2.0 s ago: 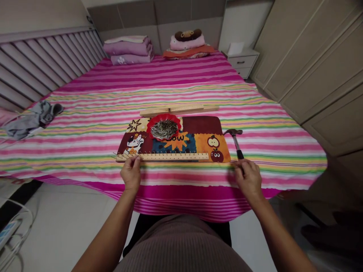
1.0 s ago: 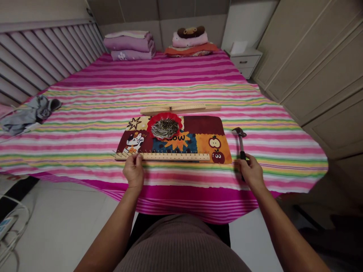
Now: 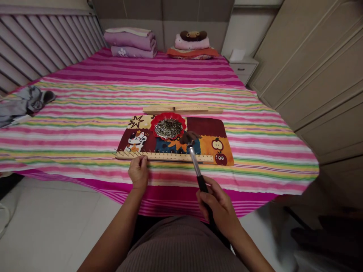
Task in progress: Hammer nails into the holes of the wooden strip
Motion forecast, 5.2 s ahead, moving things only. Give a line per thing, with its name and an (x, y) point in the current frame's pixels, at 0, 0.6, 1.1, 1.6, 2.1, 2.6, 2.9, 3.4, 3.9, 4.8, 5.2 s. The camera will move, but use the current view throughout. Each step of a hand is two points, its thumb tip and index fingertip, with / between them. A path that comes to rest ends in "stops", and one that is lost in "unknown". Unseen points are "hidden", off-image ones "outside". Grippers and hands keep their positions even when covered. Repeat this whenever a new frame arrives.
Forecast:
claw hammer with black grip: (199, 173) (155, 176) (153, 174) (207, 163) (238, 156) stops
small metal nail: hidden hidden hidden hidden hidden hidden hidden (158, 122) (144, 142) (146, 156) (146, 156)
left hand: (145, 156)/(145, 158) (147, 158)/(148, 161) (147, 158)/(149, 161) (145, 159)/(146, 158) (150, 141)/(151, 140) (163, 135)/(165, 136) (163, 133)/(164, 135) (160, 124)/(159, 121) (145, 143)/(142, 140) (147, 157)/(147, 158) (148, 157)/(148, 158)
right hand: (200, 190)/(196, 178) (163, 188)/(158, 182) (160, 185)/(156, 177) unknown

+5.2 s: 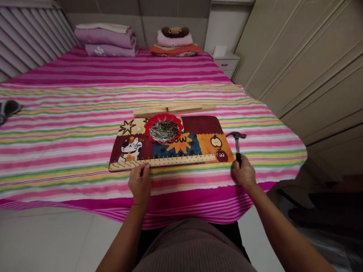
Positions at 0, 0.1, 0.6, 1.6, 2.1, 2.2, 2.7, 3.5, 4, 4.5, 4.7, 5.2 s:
claw hammer with black grip: (238, 152) (239, 151) (204, 168) (220, 149) (226, 141) (227, 140) (230, 147) stops
small metal nail: hidden hidden hidden hidden hidden hidden hidden (154, 124) (141, 161) (151, 164) stops
left hand: (147, 165)/(147, 166) (148, 165)/(149, 165) (150, 164)/(152, 164) (150, 166)/(153, 165) (150, 166)/(151, 164) (149, 168)/(149, 164) (156, 135)/(159, 136) (152, 125)/(153, 127) (142, 160)/(139, 160) (151, 165)/(150, 165) stops
right hand: (236, 160)/(237, 154) (236, 160)/(238, 154) (206, 186)/(203, 171) unknown

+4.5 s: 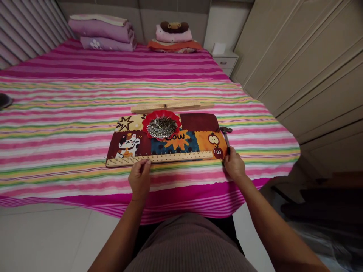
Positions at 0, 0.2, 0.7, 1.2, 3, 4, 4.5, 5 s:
claw hammer with black grip: (228, 146) (227, 146) (227, 146) (228, 146) (222, 133) (225, 144) stops
left hand: (148, 161)/(147, 161) (149, 161)/(148, 161) (149, 161)/(149, 161) (151, 161)/(151, 161) (150, 165)/(151, 163) (154, 134)/(155, 135) (154, 127)/(153, 128) (150, 122)/(149, 121)
right hand: (227, 154)/(229, 147) (227, 154)/(229, 147) (227, 154)/(229, 147) (229, 154)/(229, 147) (223, 145)/(224, 137) (226, 152)/(225, 145) stops

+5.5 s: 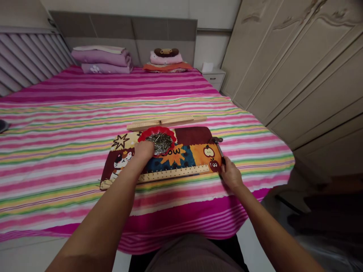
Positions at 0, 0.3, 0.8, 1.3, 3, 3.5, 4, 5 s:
claw hammer with black grip: (221, 155) (221, 156) (222, 155) (222, 156) hidden (178, 199) (175, 197) (225, 153)
small metal nail: hidden hidden (151, 144) (139, 161) (153, 176) (153, 176) (153, 177) hidden
left hand: (151, 150)/(153, 150) (151, 150)/(152, 148) (152, 149)/(154, 146) (141, 164)/(139, 160) (154, 178)/(155, 176) (154, 179)/(155, 177) (153, 180)/(155, 178) (121, 197)/(120, 192)

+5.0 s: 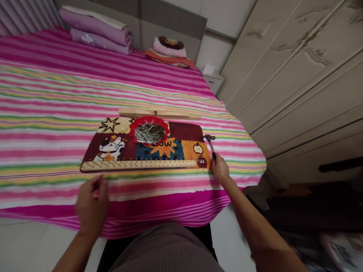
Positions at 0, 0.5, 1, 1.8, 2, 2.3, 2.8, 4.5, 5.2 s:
claw hammer with black grip: (213, 152) (213, 153) (213, 153) (213, 153) (213, 153) (213, 153) (213, 153) hidden (155, 189)
wooden strip with holes and nails: (140, 165) (145, 166) (130, 165) (127, 166) stops
left hand: (105, 180)/(104, 175) (84, 175)/(83, 170) (67, 174)/(62, 170) (58, 170)/(53, 159) (124, 143)/(124, 141) (148, 135)/(150, 134) (151, 138)/(151, 139) (124, 166)/(122, 167) (126, 168)/(127, 168)
right hand: (215, 159)/(214, 153) (197, 168)/(195, 163) (186, 168)/(183, 162) (190, 172)/(186, 164) (197, 176)/(192, 169) (204, 182)/(199, 177) (207, 180)/(202, 174) unknown

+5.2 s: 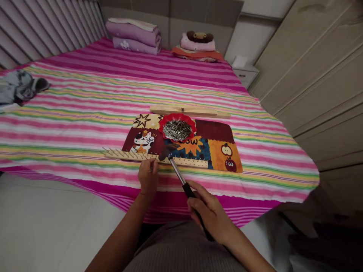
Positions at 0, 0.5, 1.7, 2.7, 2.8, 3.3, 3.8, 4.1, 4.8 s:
claw hammer with black grip: (185, 184) (175, 185) (232, 157) (237, 157) (231, 154) (208, 164) (207, 166) (169, 174) (161, 175)
wooden strip with holes and nails: (157, 159) (157, 159) (157, 159) (160, 160) (158, 160) (158, 160) (184, 160) (180, 160) (180, 160)
left hand: (155, 161)/(155, 161) (155, 162)/(156, 162) (140, 165)/(141, 163) (103, 154)/(101, 154) (103, 154)/(101, 154) (110, 155)/(110, 157) (145, 155)/(146, 155) (145, 156)/(146, 157) (145, 157)/(147, 158)
right hand: (189, 197)/(183, 182) (181, 199)/(175, 183) (231, 166)/(232, 159) (233, 165)/(236, 159) (229, 166)/(232, 157) (210, 174)/(211, 164) (208, 180)/(208, 166) (175, 187)/(170, 174) (170, 190)/(163, 174)

